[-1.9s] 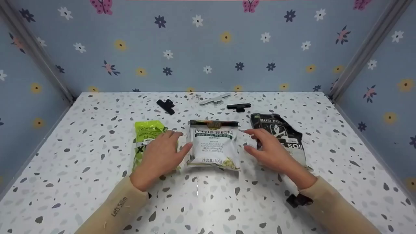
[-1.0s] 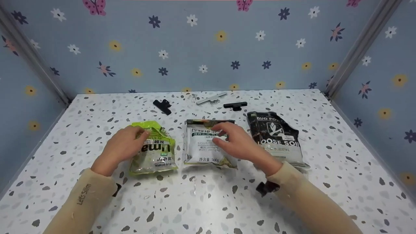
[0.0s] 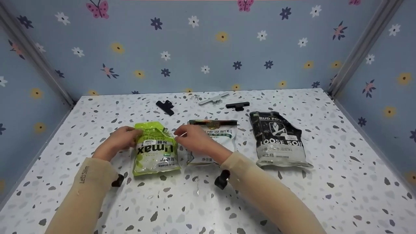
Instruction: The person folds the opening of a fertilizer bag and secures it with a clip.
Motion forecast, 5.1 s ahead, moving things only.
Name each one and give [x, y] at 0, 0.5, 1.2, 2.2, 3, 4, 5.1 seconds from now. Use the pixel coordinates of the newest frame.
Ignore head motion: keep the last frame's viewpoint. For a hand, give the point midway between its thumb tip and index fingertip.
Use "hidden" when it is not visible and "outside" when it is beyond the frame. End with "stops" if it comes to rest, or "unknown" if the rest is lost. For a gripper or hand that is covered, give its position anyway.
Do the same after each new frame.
lime green fertilizer bag: [156, 149] [156, 148] [156, 147] [154, 146] [153, 140] [154, 136] [158, 137]
left hand: [135, 128] [136, 127] [134, 119] [128, 114] [122, 111] [121, 110] [152, 108]

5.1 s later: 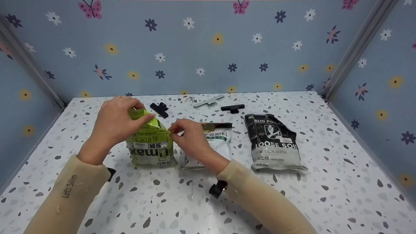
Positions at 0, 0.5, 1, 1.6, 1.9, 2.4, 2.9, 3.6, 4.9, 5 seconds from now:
right hand: [166, 130] [159, 122] [142, 119] [145, 124] [146, 127] [157, 136] [159, 139] [158, 119] [155, 114] [158, 120]

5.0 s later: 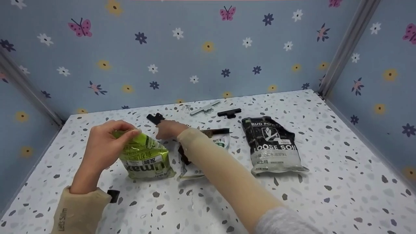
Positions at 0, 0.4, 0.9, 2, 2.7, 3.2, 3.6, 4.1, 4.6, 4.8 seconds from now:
black bag clip: [155, 120] [155, 123] [157, 129] [157, 133] [160, 129] [163, 137] [163, 134] [156, 139] [151, 138] [151, 138]
right hand: [155, 131] [162, 136] [160, 128] [160, 129] [156, 123] [159, 130] [161, 128] [155, 133] [148, 132] [147, 131]

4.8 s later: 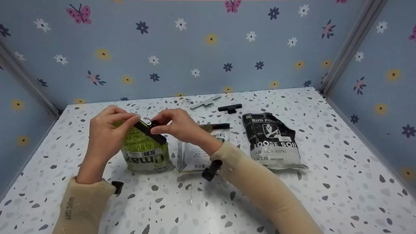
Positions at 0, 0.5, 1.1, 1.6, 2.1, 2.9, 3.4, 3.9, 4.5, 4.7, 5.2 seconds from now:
lime green fertilizer bag: [146, 148] [144, 146] [144, 143] [146, 140] [141, 151] [139, 153] [137, 153] [132, 152] stops
black bag clip: [151, 131] [151, 129] [153, 126] [156, 121] [152, 130] [153, 135] [152, 135] [144, 134] stops
left hand: [134, 114] [128, 111] [120, 115] [122, 116] [119, 127] [123, 137] [120, 134] [134, 125] [176, 126] [179, 124] [180, 125]
right hand: [147, 124] [151, 129] [158, 136] [162, 134] [153, 146] [151, 157] [150, 149] [169, 137] [214, 121] [222, 115] [223, 119]

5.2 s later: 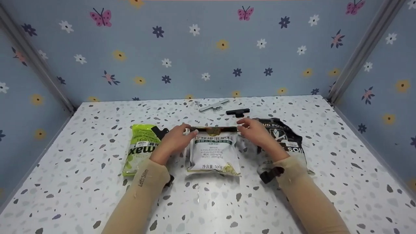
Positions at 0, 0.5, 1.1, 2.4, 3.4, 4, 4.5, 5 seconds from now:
white fertilizer bag: [214, 151] [214, 151] [214, 151] [214, 152] [216, 156] [215, 158] [217, 157] [218, 160]
left hand: [189, 126] [191, 126] [185, 120] [186, 118] [192, 127] [191, 130] [190, 133] [190, 141]
right hand: [232, 122] [229, 125] [231, 121] [229, 120] [232, 125] [222, 107] [216, 106] [212, 112]

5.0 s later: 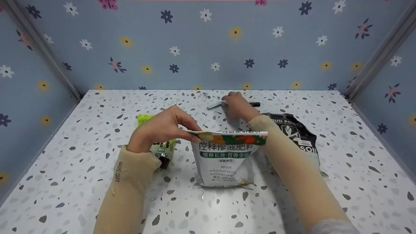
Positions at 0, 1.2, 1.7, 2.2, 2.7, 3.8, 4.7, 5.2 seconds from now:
pale green bag clip: [221, 104] [221, 97] [228, 91] [240, 105] [250, 110] [231, 131] [228, 131] [227, 127]
left hand: [196, 136] [197, 135] [197, 134] [197, 134] [196, 133] [194, 127] [195, 129] [200, 128]
right hand: [220, 105] [220, 95] [225, 92] [241, 103] [252, 102] [230, 124] [223, 125] [222, 117]

